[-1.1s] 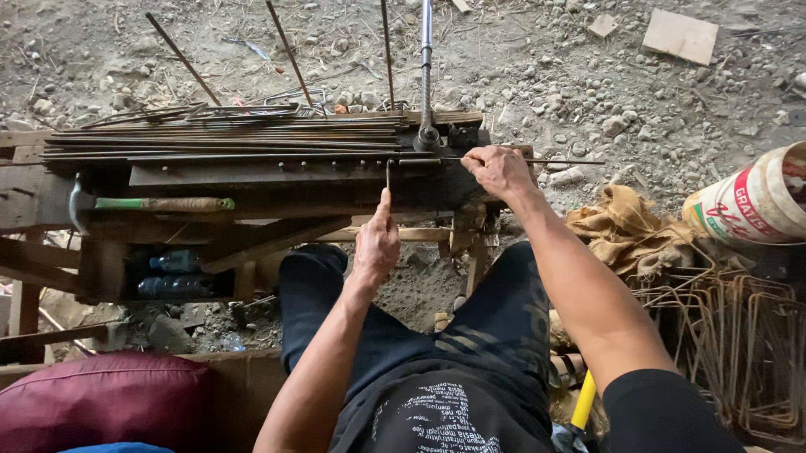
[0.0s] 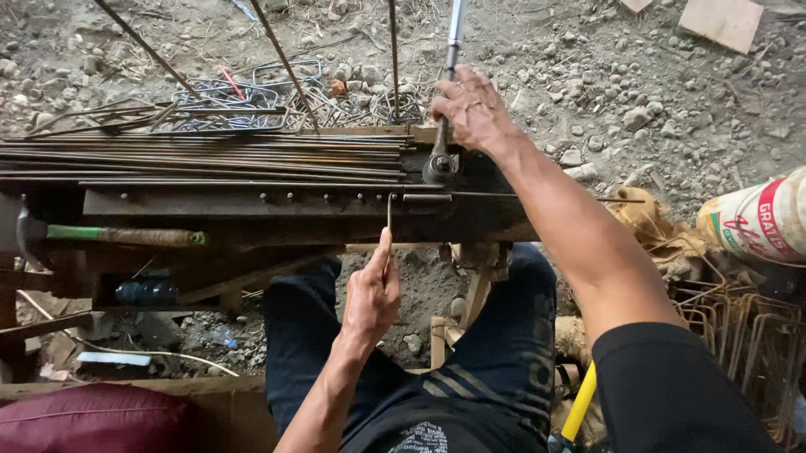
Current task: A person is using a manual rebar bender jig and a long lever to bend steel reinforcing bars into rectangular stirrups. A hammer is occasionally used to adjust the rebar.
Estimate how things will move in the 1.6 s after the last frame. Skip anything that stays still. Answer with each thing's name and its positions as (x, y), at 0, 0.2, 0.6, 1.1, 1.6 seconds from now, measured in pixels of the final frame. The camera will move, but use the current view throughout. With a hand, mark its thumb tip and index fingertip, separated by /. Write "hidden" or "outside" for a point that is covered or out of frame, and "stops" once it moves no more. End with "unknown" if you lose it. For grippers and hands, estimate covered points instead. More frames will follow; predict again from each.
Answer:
long metal bending lever: (451, 60) (489, 71) (579, 121) (590, 135) (616, 223)
thin steel rebar with bent end: (466, 194) (466, 192) (472, 193) (460, 196) (457, 216)
left hand: (392, 262)/(386, 225) (391, 265)/(386, 226) (393, 266)/(386, 228) (396, 289)/(385, 253) (392, 299)/(393, 277)
right hand: (471, 71)/(456, 70) (475, 106)/(466, 110) (574, 112)/(589, 113) (597, 143)/(599, 140) (615, 234)/(622, 235)

